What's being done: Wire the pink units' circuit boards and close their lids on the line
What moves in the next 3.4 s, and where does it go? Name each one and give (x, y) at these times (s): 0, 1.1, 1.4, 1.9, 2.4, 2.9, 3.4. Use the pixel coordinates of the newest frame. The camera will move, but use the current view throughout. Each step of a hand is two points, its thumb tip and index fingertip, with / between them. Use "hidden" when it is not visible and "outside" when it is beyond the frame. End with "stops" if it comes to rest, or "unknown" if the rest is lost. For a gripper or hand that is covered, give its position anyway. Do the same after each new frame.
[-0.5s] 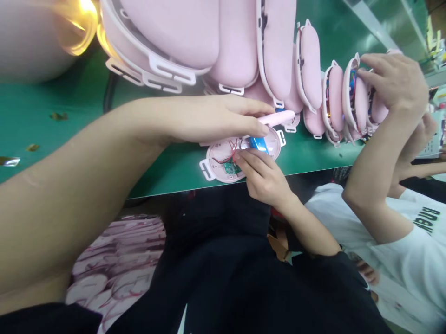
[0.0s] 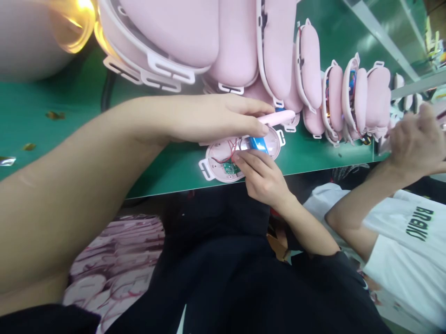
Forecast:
pink oval unit with padded lid: (244, 150) (244, 152) (244, 152) (246, 153) (252, 152) stops
left hand: (275, 131)/(273, 112) (273, 134)/(274, 118) (269, 134)/(274, 116) (267, 133)/(273, 119) (268, 143)/(280, 121) (264, 144)/(278, 137) (265, 143)/(277, 132)
right hand: (248, 171)/(225, 159) (239, 165)/(236, 167) (240, 163)/(236, 163) (244, 162)/(241, 165) (245, 159)/(243, 163) (240, 163)/(238, 169) (241, 165)/(234, 166)

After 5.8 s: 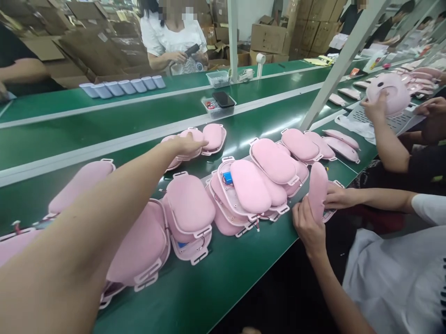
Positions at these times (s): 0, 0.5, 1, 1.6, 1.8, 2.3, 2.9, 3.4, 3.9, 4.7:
pink oval unit with padded lid: (171, 151) (183, 166) (198, 183) (200, 308) (187, 298) (169, 306) (172, 306) (173, 309) (175, 299) (176, 299)
pink oval unit with padded lid: hidden (180, 142) (217, 133) (195, 187) stops

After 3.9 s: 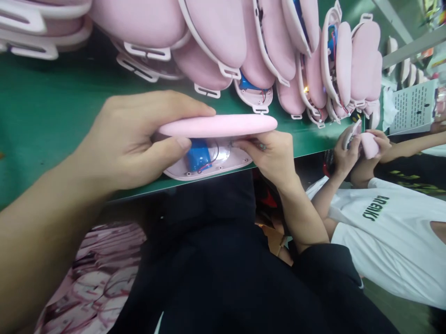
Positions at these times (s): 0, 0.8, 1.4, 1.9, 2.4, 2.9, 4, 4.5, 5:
pink oval unit with padded lid: (215, 139) (217, 140) (220, 141) (219, 143) (209, 145) (198, 140) (208, 141) (220, 150) (227, 157)
left hand: (191, 136)/(213, 115) (198, 133)/(216, 119) (195, 135)/(218, 119) (195, 136)/(219, 122) (192, 144)/(222, 128) (193, 135)/(214, 122) (196, 126)/(208, 117) (193, 131)/(212, 123) unknown
right hand: (237, 140)/(236, 141) (245, 136)/(234, 137) (242, 134)/(238, 141) (240, 139)/(236, 145) (271, 141)/(265, 128) (264, 131)/(259, 136) (241, 140)/(239, 137) (240, 138)/(242, 146) (238, 142)/(242, 150)

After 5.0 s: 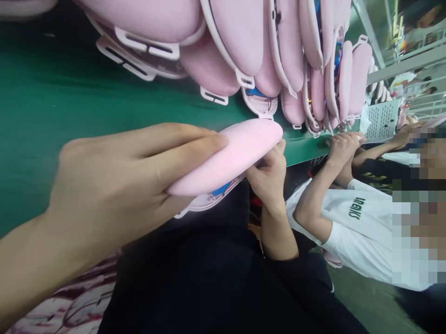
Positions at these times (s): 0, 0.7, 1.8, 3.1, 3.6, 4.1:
pink oval unit with padded lid: (224, 164) (224, 165) (225, 158) (242, 160) (233, 159) (222, 159)
right hand: (240, 152)/(244, 161) (237, 154)/(243, 154) (242, 148)/(246, 152) (247, 154)/(251, 164) unknown

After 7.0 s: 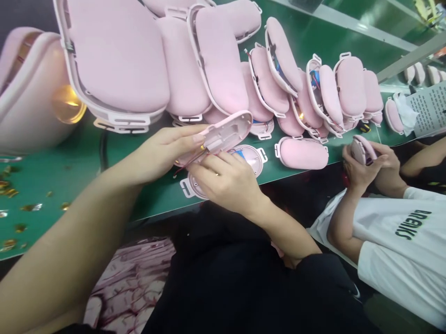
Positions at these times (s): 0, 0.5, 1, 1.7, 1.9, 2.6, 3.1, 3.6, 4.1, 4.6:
pink oval unit with padded lid: (220, 153) (222, 153) (224, 156) (225, 171) (227, 171) (226, 170) (225, 169) (227, 170) (232, 173) (220, 170)
left hand: (210, 136)/(218, 139) (210, 139)/(218, 133) (207, 149)/(219, 134) (199, 169)/(210, 145) (195, 171)/(201, 152) (193, 172)/(200, 155) (194, 172)/(201, 154) (192, 173)/(202, 159) (193, 175)/(204, 168) (195, 165)/(202, 165)
right hand: (194, 171)/(188, 170) (174, 178)/(175, 177) unknown

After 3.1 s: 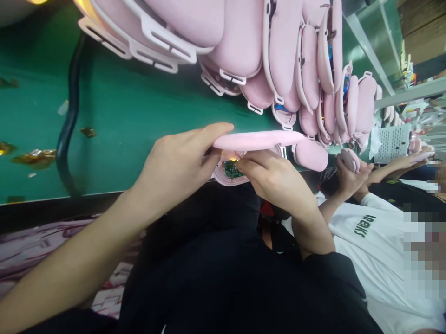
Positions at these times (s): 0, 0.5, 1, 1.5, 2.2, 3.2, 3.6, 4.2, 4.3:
pink oval unit with padded lid: (254, 152) (255, 154) (257, 158) (243, 152) (250, 148) (252, 151) (256, 154) stops
left hand: (221, 146)/(231, 128) (218, 148)/(231, 134) (216, 150)/(226, 145) (222, 139)/(222, 141) (225, 134)/(223, 139) (219, 137)/(231, 141) (219, 139)/(232, 142) (222, 141)/(232, 147) (221, 142)/(231, 146)
right hand: (248, 166)/(233, 163) (244, 169)/(240, 172) (238, 172)/(232, 175) (265, 149)/(258, 144) (242, 157)/(235, 156) (240, 159)/(242, 156) (244, 161)/(234, 158) stops

